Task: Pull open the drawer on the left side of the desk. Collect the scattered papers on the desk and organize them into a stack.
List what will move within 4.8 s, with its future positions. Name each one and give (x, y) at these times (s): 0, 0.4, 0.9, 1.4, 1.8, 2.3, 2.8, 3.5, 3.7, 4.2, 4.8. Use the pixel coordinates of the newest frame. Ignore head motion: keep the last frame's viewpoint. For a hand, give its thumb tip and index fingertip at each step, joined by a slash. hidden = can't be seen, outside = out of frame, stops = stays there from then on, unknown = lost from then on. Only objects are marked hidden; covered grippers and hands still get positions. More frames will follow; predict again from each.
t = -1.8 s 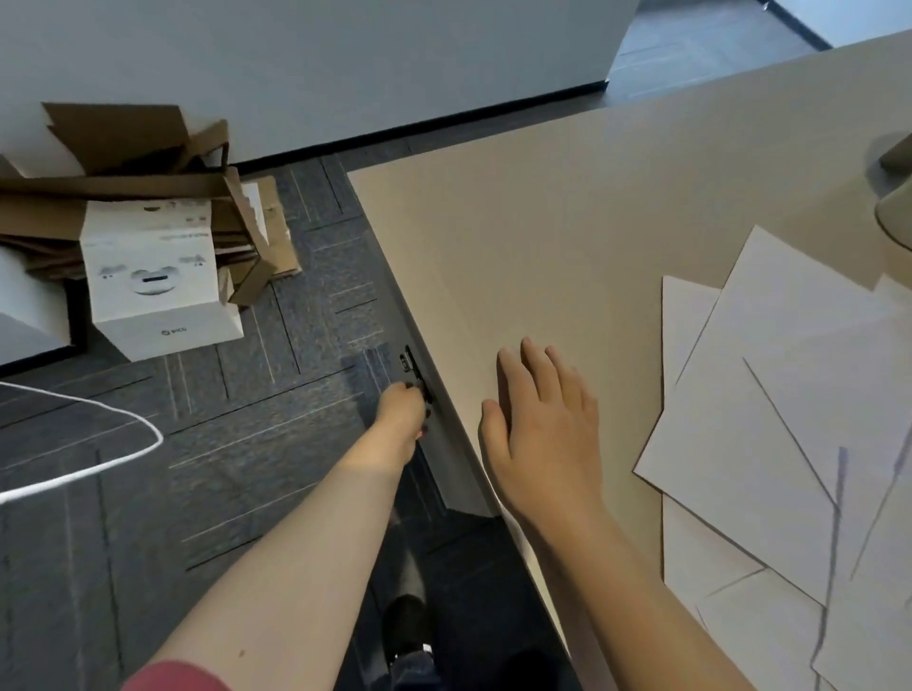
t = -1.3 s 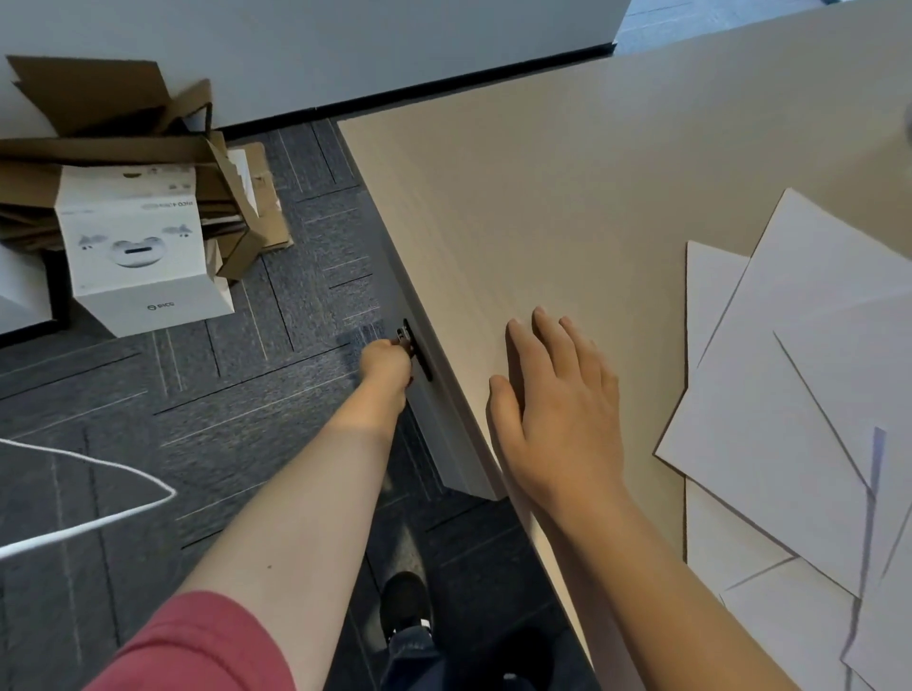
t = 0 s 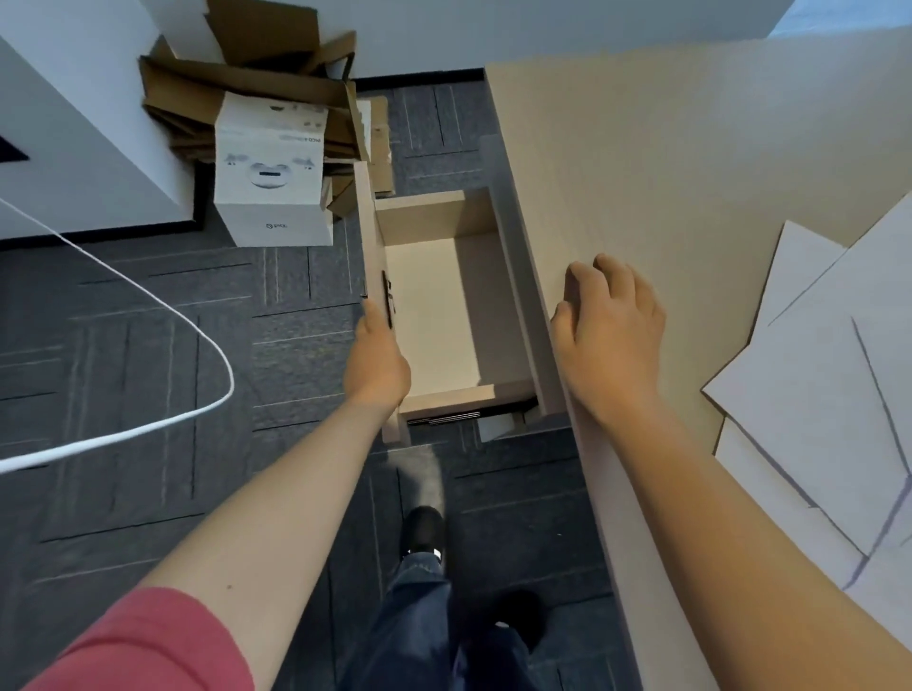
light wooden drawer: (435, 311) (408, 311) (362, 280) stops
stack of white papers: (834, 385) (834, 385) (834, 385) outside outside outside outside outside (897, 679) (910, 617) outside
left hand: (382, 354)/(358, 294) (333, 357)/(314, 303) (796, 299)/(788, 267) outside outside outside outside/(879, 553) outside outside outside outside
right hand: (568, 303)/(574, 268) (562, 286)/(565, 259) outside outside outside outside outside outside outside outside outside

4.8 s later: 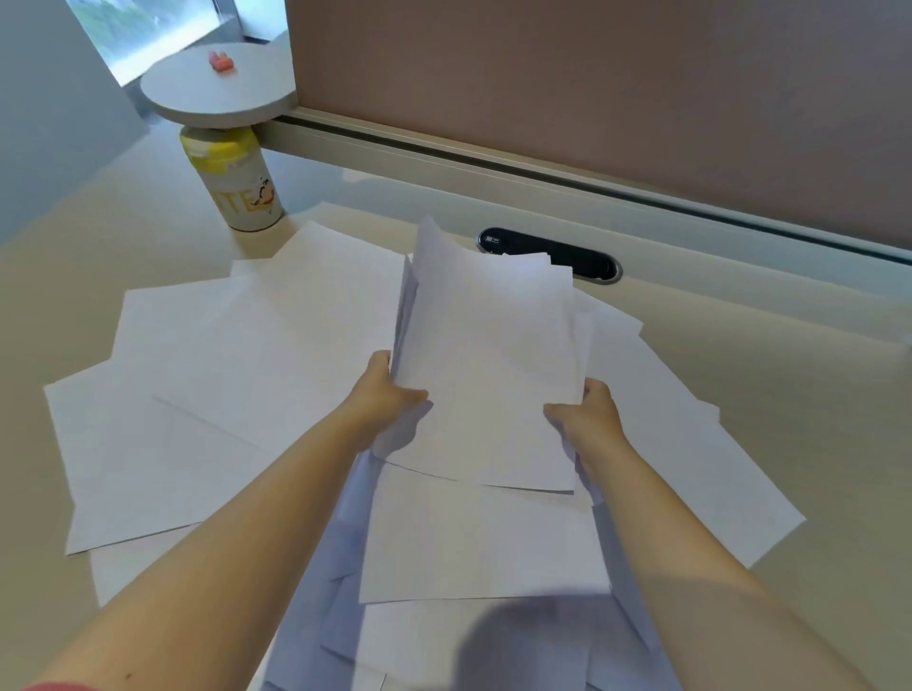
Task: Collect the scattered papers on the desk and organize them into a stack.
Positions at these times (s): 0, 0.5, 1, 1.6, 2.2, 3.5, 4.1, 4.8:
stack of white papers: (484, 427) (437, 446) (499, 511) (514, 492) (322, 425) (193, 411) (215, 394) (326, 438)
left hand: (423, 395)/(406, 377) (353, 413)/(345, 403) (419, 490)/(401, 483) (405, 466)/(414, 457) (223, 393)/(234, 387) (63, 348)/(112, 359) (138, 372)/(147, 368) (272, 387)/(207, 340)
right hand: (542, 409)/(551, 389) (559, 416)/(576, 404) (621, 461)/(646, 435) (575, 478)/(576, 474) (405, 384)/(399, 378) (292, 332)/(326, 338) (300, 354)/(315, 338) (409, 390)/(463, 347)

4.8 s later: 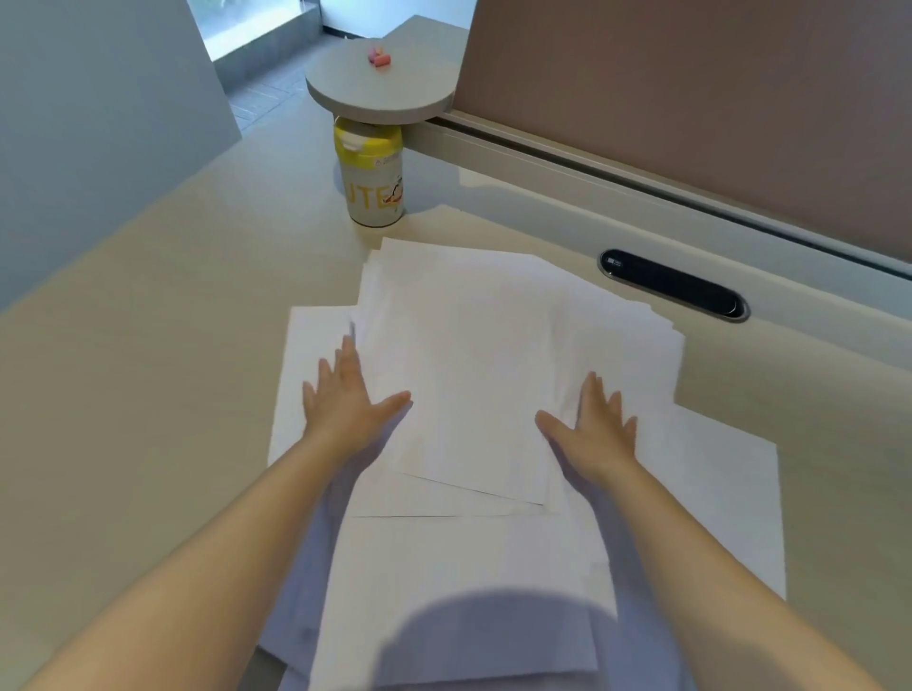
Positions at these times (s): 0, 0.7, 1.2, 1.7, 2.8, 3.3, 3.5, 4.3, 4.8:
stack of white papers: (463, 449) (461, 457) (465, 476) (448, 504) (452, 505) (452, 521) (462, 524) (502, 525) (580, 535)
left hand: (404, 387)/(341, 332) (409, 400)/(344, 374) (352, 427)/(336, 432) (329, 485)/(309, 497) (343, 415)/(361, 423) (333, 443)/(326, 437) (356, 454)/(362, 454) (401, 481)/(407, 454) (473, 486)/(456, 472)
right hand: (540, 408)/(593, 370) (511, 403)/(553, 378) (539, 422)/(561, 427) (533, 444)/(523, 416) (547, 473)/(538, 438) (608, 486)/(619, 470) (570, 486)/(586, 463) (608, 465)/(596, 431) (683, 478)/(705, 441)

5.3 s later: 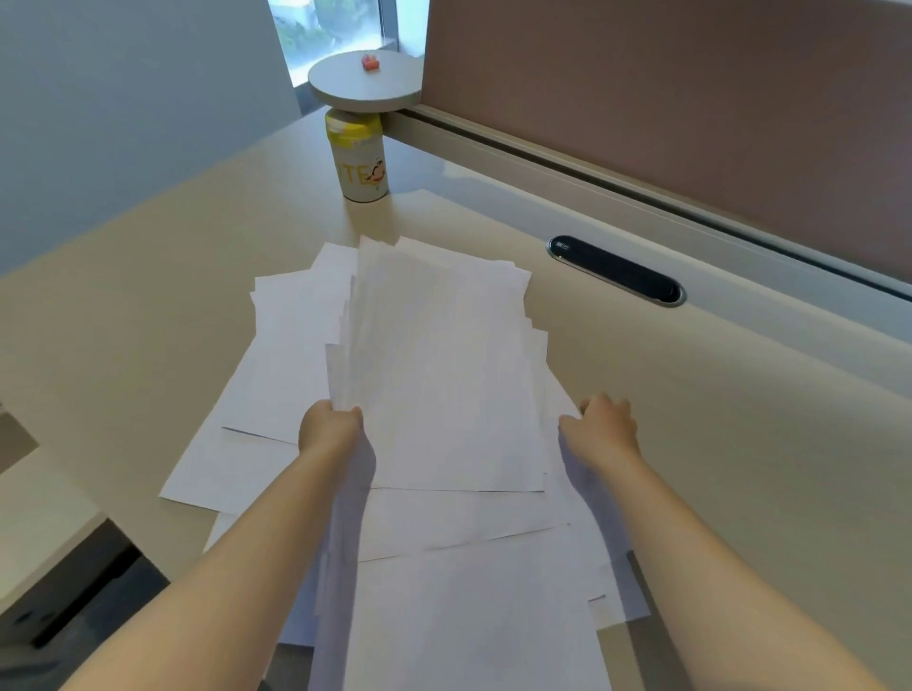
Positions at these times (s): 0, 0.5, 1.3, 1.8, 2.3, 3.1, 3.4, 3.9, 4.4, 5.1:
stack of white papers: (456, 463) (491, 467) (376, 393) (377, 404) (404, 403) (411, 422) (408, 435) (426, 408) (369, 447) (387, 429)
left hand: (350, 414)/(348, 415) (415, 437)/(405, 422) (303, 330)/(300, 325) (279, 361)/(278, 347) (333, 340)/(313, 311) (298, 398)/(287, 404) (310, 395)/(305, 417) (349, 386)/(349, 390) (274, 418)/(265, 409) (289, 387)/(291, 373)
right hand: (567, 418)/(577, 420) (584, 415)/(582, 420) (495, 393)/(497, 380) (489, 364)/(519, 357) (492, 375)/(500, 357) (508, 373)/(502, 369) (479, 397)/(485, 387) (489, 374)/(488, 347) (499, 389)/(528, 365) (531, 402)/(525, 399)

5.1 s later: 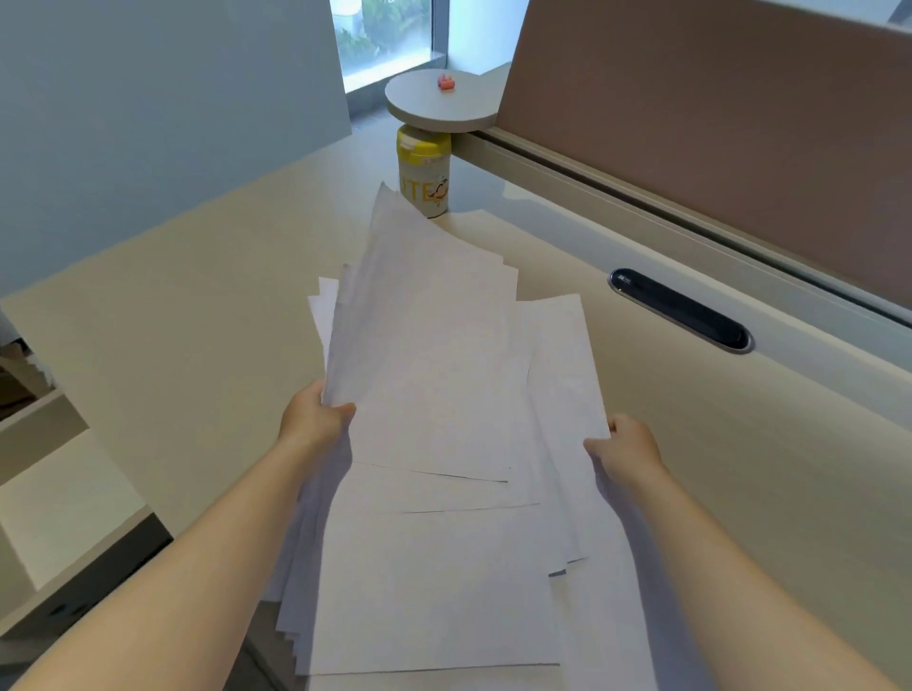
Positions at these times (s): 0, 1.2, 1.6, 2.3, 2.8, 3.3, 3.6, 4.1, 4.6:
stack of white papers: (442, 456) (438, 440) (420, 423) (302, 211) outside (256, 206) (230, 144) (226, 168) (245, 195)
left hand: (348, 403)/(349, 388) (361, 406)/(364, 399) (325, 413)/(336, 372) (171, 261)/(162, 200) (31, 91)/outside (157, 234)/(145, 210) (124, 186)/(103, 144) (141, 177)/(118, 133) (161, 195)/(147, 159)
right hand: (591, 442)/(585, 439) (505, 383)/(509, 388) (493, 383)/(493, 384) (408, 241)/(410, 225) (291, 56)/(307, 33) (349, 217)/(354, 177) (340, 179)/(340, 141) (300, 157)/(292, 112) (310, 186)/(322, 161)

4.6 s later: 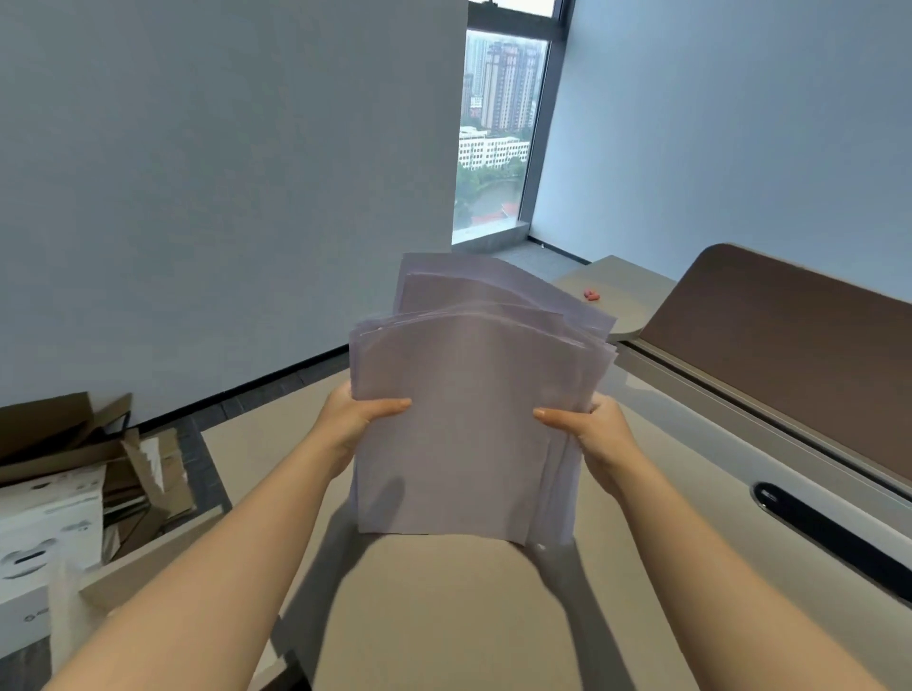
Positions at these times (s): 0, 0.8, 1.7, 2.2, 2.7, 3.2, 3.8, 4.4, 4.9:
stack of white papers: (473, 410) (492, 411) (488, 418) (492, 424) (490, 427) (494, 426) (495, 407) (505, 420) (474, 492)
left hand: (410, 404)/(405, 373) (422, 328)/(421, 322) (433, 401)/(427, 373) (444, 415)/(439, 384) (431, 399)/(428, 369) (437, 400)/(429, 367) (431, 422)/(427, 398) (443, 455)/(437, 428) (409, 473)/(414, 454)
right hand: (532, 413)/(535, 386) (547, 391)/(557, 354) (540, 419)/(543, 392) (538, 430)/(542, 405) (569, 370)/(605, 290) (581, 372)/(606, 341) (542, 436)/(556, 411) (562, 435)/(561, 417) (566, 457)/(556, 461)

